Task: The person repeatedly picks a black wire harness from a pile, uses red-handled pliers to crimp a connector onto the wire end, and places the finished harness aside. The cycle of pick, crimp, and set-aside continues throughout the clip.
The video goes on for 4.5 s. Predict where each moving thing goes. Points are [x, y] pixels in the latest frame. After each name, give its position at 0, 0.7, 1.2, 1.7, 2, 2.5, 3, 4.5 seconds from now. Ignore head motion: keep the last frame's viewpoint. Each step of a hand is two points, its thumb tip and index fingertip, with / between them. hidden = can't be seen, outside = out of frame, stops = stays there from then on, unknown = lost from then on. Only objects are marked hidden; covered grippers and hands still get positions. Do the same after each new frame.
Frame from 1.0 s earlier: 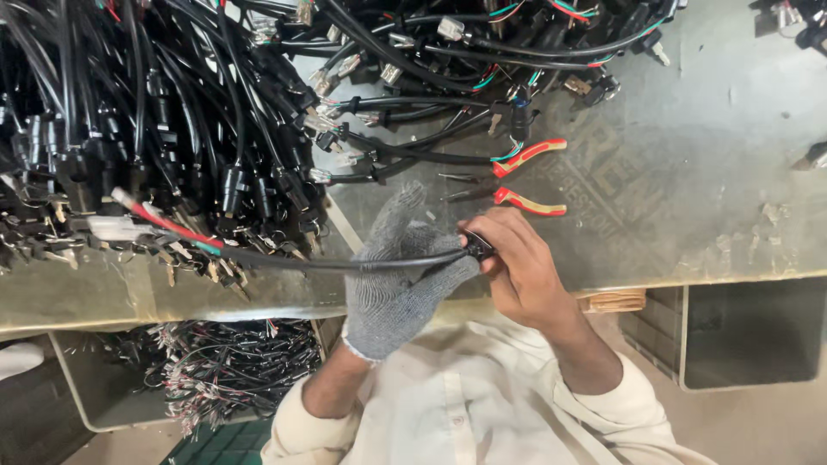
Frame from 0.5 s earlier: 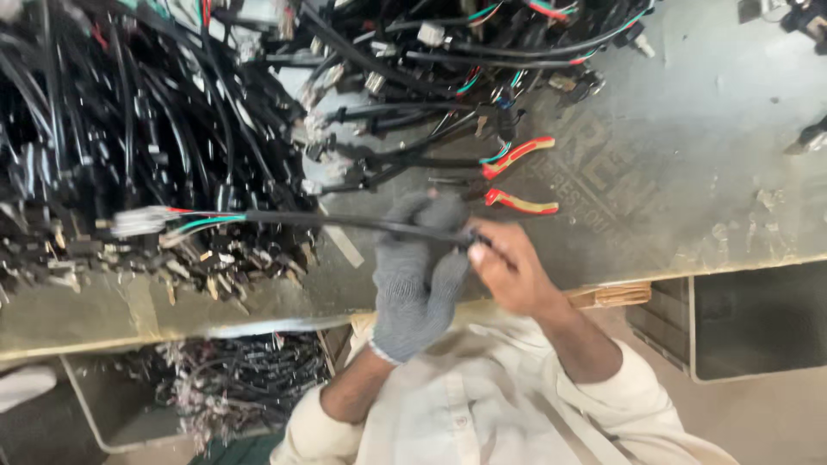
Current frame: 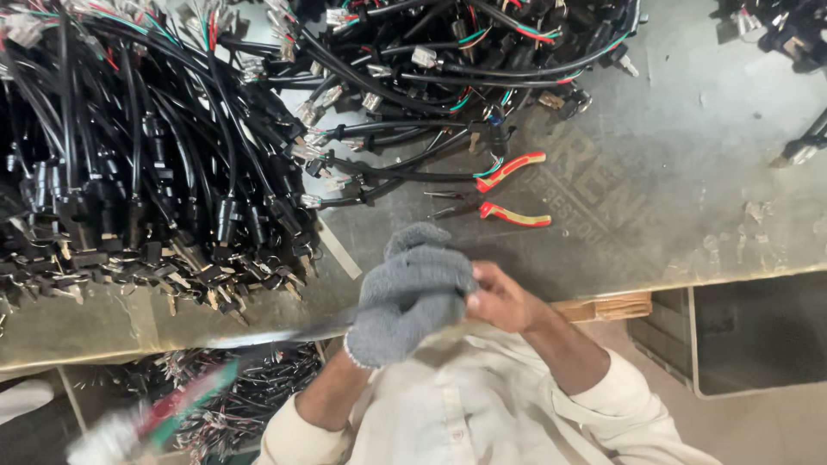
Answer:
red-handled pliers: [492, 198] [498, 217] [467, 257] [466, 267] [458, 274] [469, 279] [474, 292] [471, 230]
black wire harness with key switch: [295, 336] [399, 145] [505, 188] [487, 189] [455, 159] [489, 162] [531, 227] hidden
black wire harness with key switch: [433, 177] [433, 177] [433, 177] [433, 177] [433, 177] [433, 177] [433, 177] [358, 234]
left hand: [459, 308]/[461, 292] [417, 262]/[425, 244] [416, 289]/[424, 231] [437, 315]/[410, 242] [444, 307]/[409, 249] [419, 292]/[415, 247] [439, 336]/[441, 266] [431, 293]/[451, 268]
right hand: [465, 296]/[444, 272] [475, 218]/[498, 181] [468, 273]/[457, 245] [450, 280]/[454, 250] [446, 290]/[453, 258] [456, 289]/[469, 267] [452, 289]/[455, 268] [497, 301]/[483, 249]

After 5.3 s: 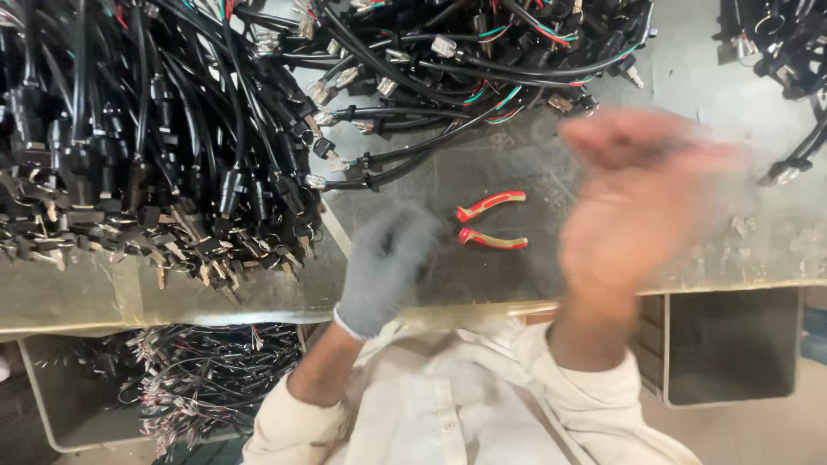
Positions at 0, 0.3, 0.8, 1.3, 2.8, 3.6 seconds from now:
red-handled pliers: [476, 223] [476, 223] [476, 223] [476, 223] [476, 223] [514, 229]
black wire harness with key switch: [543, 174] [322, 208] [337, 227] [338, 251] [348, 170] [491, 138]
left hand: [436, 237]/[442, 232] [423, 233]/[423, 212] [421, 245]/[423, 226] [443, 263]/[405, 210] [428, 266]/[440, 256] [439, 275]/[439, 237]
right hand: [696, 164]/[623, 154] [452, 246]/[465, 203] [465, 265]/[447, 235] [456, 267]/[454, 243] [434, 284]/[428, 265] [474, 251]/[474, 230]

